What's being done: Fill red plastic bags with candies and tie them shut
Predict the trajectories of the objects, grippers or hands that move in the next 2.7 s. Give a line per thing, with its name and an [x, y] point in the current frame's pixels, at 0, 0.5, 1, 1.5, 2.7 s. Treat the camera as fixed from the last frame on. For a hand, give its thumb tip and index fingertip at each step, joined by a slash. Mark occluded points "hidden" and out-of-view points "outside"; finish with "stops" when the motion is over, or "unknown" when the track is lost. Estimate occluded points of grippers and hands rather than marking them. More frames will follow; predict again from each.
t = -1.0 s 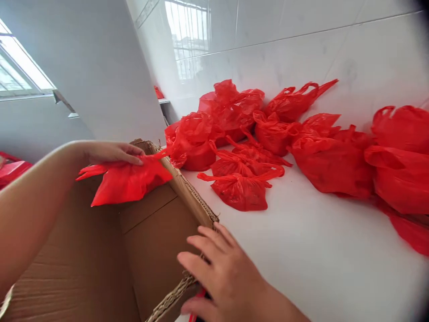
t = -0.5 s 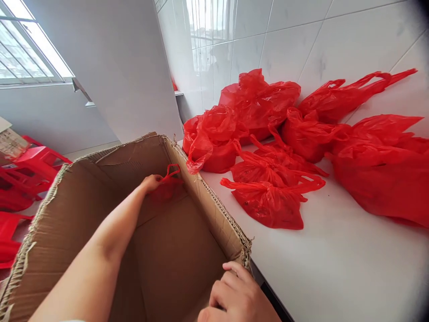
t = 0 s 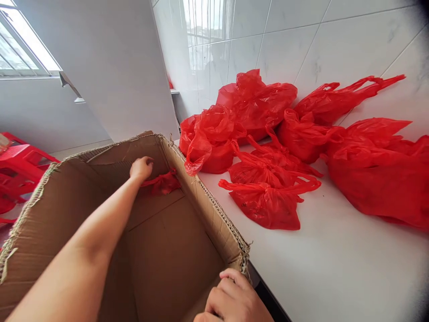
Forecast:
small tied red bag: [267, 205] [268, 202] [238, 150] [153, 198] hidden
small tied red bag: [255, 173] [255, 173] [255, 173] [255, 173] [262, 185]
left hand: [155, 162]/[152, 160] [265, 187]/[266, 172] [231, 140]/[226, 141] [159, 190]/[156, 190] [263, 169]/[271, 165]
right hand: [213, 303]/outside [207, 307]/[198, 314] [207, 311]/[202, 317] [213, 303]/[201, 316] [208, 299]/[203, 312]

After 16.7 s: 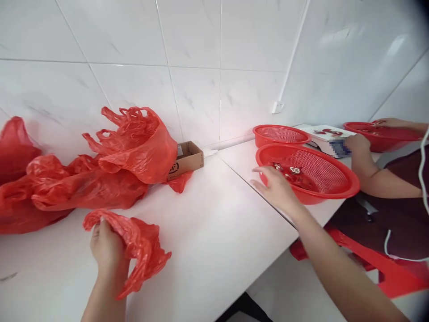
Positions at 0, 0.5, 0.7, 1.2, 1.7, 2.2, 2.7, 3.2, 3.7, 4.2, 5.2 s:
red plastic bag with handles: [137, 246] [160, 241] [163, 243] [187, 238] [188, 214] [189, 213] [189, 229] [188, 236] [210, 244] [211, 237] [202, 234]
red plastic colander basket: [307, 174] [286, 182] [260, 180] [242, 171] stops
red and yellow snack packet: hidden hidden hidden hidden hidden hidden hidden hidden [246, 184] [219, 196] [211, 216]
small dark red wrapped candy: [278, 167] [258, 174] [238, 176] [222, 170] stops
dark red candy with white print: [295, 171] [277, 176] [257, 177] [243, 168] stops
left hand: [111, 218]/[111, 231] [135, 213]/[143, 214] [141, 210]/[149, 210] [179, 220]/[186, 209] [160, 229]/[159, 214] [190, 232]/[194, 225] [158, 228]/[157, 247] [141, 241]/[155, 224] [173, 241]/[178, 219] [177, 235]/[177, 215] [170, 258]/[177, 218]
right hand: [254, 182]/[253, 173] [248, 198]/[235, 189] [233, 197]/[217, 192] [186, 233]/[179, 218] [240, 198]/[238, 195] [197, 224]/[191, 223] [216, 232]/[205, 217] [219, 252]/[209, 244] [253, 190]/[246, 186] [221, 186]/[212, 180] [217, 219]/[212, 209]

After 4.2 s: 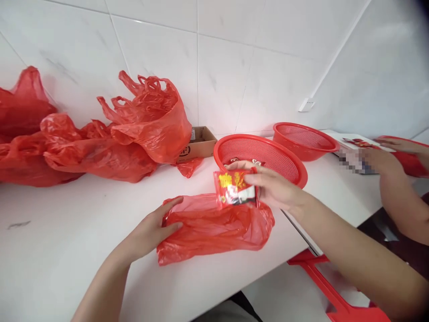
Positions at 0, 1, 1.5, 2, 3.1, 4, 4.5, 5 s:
red plastic bag with handles: [214, 228] [206, 223] [209, 226] [210, 222] [205, 226] [206, 223] stops
red and yellow snack packet: [235, 189] [216, 206] [215, 213] stops
dark red candy with white print: [256, 164] [256, 164] [256, 164] [256, 164] [256, 164] [256, 164] [256, 164] [244, 177]
left hand: [181, 219]/[183, 198] [171, 240]/[182, 202] [183, 237]/[189, 197] [182, 214]/[179, 185] [176, 220]/[177, 186] [175, 215]/[175, 187] [177, 214]/[176, 185] [179, 218]/[178, 184]
right hand: [240, 179]/[228, 170] [222, 210]/[218, 199] [242, 166]/[240, 161] unknown

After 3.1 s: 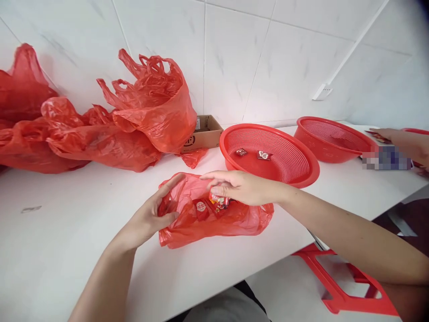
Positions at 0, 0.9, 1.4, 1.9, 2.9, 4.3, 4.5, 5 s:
red plastic bag with handles: [211, 217] [212, 214] [213, 212] [215, 212] [212, 213] [212, 224] [204, 224] [218, 228]
small dark red wrapped candy: [241, 152] [241, 150] [244, 158] [245, 161] [193, 228] [193, 228] [193, 228] [193, 245]
dark red candy with white print: [263, 156] [263, 156] [263, 156] [251, 169] [213, 224] [213, 224] [213, 224] [218, 229]
left hand: [182, 210]/[183, 176] [181, 205]/[180, 177] [183, 204]/[181, 175] [185, 208]/[183, 174] [181, 206]/[175, 172] [181, 203]/[180, 172] [174, 203]/[174, 178] [148, 235]/[143, 241]
right hand: [213, 187]/[198, 177] [238, 157]/[239, 148] [244, 166]/[244, 165] [247, 167]/[245, 168] [249, 191]/[242, 178] [212, 191]/[205, 189] [222, 216]/[211, 219] [279, 202]/[267, 190]

